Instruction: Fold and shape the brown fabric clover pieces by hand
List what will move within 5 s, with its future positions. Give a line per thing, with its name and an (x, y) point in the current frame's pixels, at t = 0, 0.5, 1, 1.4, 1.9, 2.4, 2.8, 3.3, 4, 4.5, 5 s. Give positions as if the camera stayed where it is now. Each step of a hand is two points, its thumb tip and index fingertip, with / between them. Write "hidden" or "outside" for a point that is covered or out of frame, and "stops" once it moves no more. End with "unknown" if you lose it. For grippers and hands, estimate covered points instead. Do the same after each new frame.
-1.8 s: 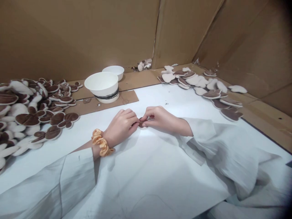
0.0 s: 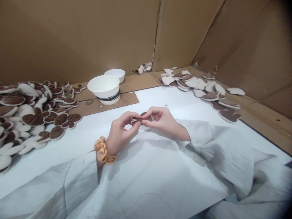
brown and white fabric clover piece: (141, 119) (143, 121) (141, 121) (141, 122) (141, 123) (142, 122) (141, 123) (141, 121) (144, 111) stops
left hand: (139, 123)/(140, 119) (137, 124)/(137, 124) (140, 125)/(140, 120) (140, 125)/(138, 123) (141, 127)/(139, 125) (138, 125)/(133, 125) (140, 125)/(141, 121) (120, 109)/(121, 108) (129, 103)/(124, 105) (122, 105)/(124, 110) (125, 109)/(120, 113)
right hand: (142, 122)/(143, 119) (141, 130)/(139, 120) (142, 124)/(142, 122) (141, 126)/(143, 124) (141, 127)/(144, 125) (143, 129)/(141, 121) (142, 128)/(143, 126) (143, 125)/(144, 124) (147, 114)/(149, 114) stops

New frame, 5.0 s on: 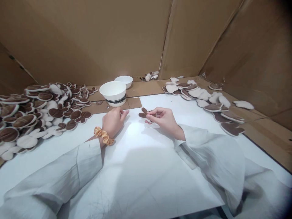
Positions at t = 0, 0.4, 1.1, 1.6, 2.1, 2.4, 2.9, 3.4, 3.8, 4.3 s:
brown and white fabric clover piece: (145, 114) (145, 109) (131, 105) (117, 107) (117, 112) (117, 112) (117, 109) (112, 108) (114, 120) (114, 126)
left hand: (129, 112)/(124, 115) (125, 112)/(124, 113) (122, 113)/(120, 114) (118, 120)/(119, 123) (118, 135)/(116, 140) (122, 147)/(120, 152) (112, 130)/(112, 138) (118, 133)/(119, 138) (115, 131)/(115, 136) (112, 136)/(116, 135)
right hand: (147, 117)/(148, 116) (145, 111)/(148, 112) (131, 104)/(134, 105) (116, 108)/(120, 108) (116, 113)/(120, 113) (116, 113)/(120, 112) (115, 111)/(120, 110) (113, 112)/(117, 111) (114, 122)/(118, 122) (113, 130)/(116, 129)

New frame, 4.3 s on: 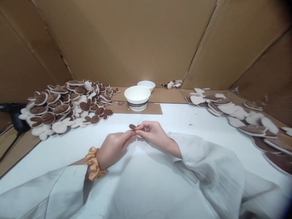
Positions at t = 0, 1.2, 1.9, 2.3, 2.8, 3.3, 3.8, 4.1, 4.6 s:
brown and white fabric clover piece: (136, 128) (129, 139) (132, 136) (128, 142) (136, 124) (130, 140) (132, 135) (136, 126) (136, 125)
left hand: (131, 138)/(135, 138) (130, 129)/(129, 133) (129, 134)/(130, 139) (135, 133)/(133, 138) (131, 138)/(131, 145) (129, 132)/(130, 138) (134, 136)/(132, 138) (134, 134)/(130, 140) (133, 135)/(133, 142)
right hand: (135, 132)/(136, 132) (133, 142)/(134, 141) (135, 139)/(135, 139) (133, 146)/(134, 147) (138, 129)/(139, 128) (134, 143)/(134, 145) (135, 140)/(137, 143) (139, 130)/(140, 131) (138, 129)/(138, 130)

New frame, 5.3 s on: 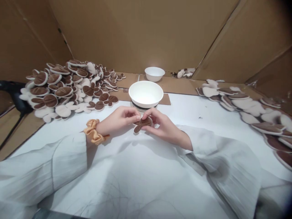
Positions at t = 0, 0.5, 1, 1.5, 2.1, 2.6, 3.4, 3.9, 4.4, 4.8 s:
brown and white fabric clover piece: (143, 123) (144, 120) (148, 113) (148, 114) (143, 119) (142, 122) (147, 115) (144, 117) (142, 120) (143, 121)
left hand: (144, 117)/(143, 123) (143, 116)/(142, 123) (146, 116)/(146, 123) (142, 121)/(143, 125) (143, 109)/(139, 114) (141, 108)/(137, 113) (144, 118)/(144, 114) (139, 115)/(139, 117) (144, 112)/(141, 118) (144, 121)/(147, 124)
right hand: (143, 128)/(144, 120) (142, 126)/(146, 121) (145, 115)/(152, 113) (145, 117)/(148, 114) (144, 122)/(146, 118) (143, 126)/(144, 120) (143, 120)/(147, 116) (143, 122)/(143, 111) (143, 126)/(142, 114) (145, 126)/(145, 121)

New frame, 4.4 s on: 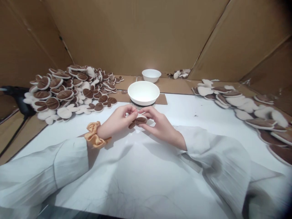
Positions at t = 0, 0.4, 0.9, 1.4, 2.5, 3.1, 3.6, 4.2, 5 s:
brown and white fabric clover piece: (139, 120) (139, 121) (150, 109) (148, 109) (165, 107) (174, 99) (164, 108) (159, 114) (156, 123)
left hand: (141, 113)/(138, 119) (141, 121)/(144, 124) (140, 116)/(138, 120) (148, 115)/(148, 112) (153, 114)/(152, 117) (154, 113)/(154, 113) (146, 111)/(148, 112) (152, 115)/(153, 117) (149, 121)/(149, 124)
right hand: (140, 125)/(139, 115) (141, 125)/(141, 120) (147, 111)/(155, 109) (146, 111)/(154, 109) (162, 108)/(168, 106) (173, 100)/(176, 99) (164, 111)/(163, 110) (157, 116)/(162, 114) (158, 127)/(158, 121)

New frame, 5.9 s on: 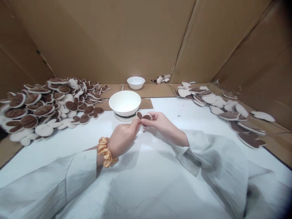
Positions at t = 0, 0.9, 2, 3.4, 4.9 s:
brown and white fabric clover piece: (145, 117) (146, 111) (151, 101) (140, 119) (137, 113)
large white bowl with black band: (125, 104) (125, 104) (126, 94) (124, 96) (124, 96)
left hand: (139, 126)/(140, 124) (135, 123)/(137, 127) (124, 108)/(129, 101) (141, 119)/(141, 122) (138, 114)/(138, 118)
right hand: (141, 120)/(144, 121) (145, 112)/(150, 119) (147, 107)/(148, 109) (143, 115)/(144, 122) (143, 116)/(142, 119)

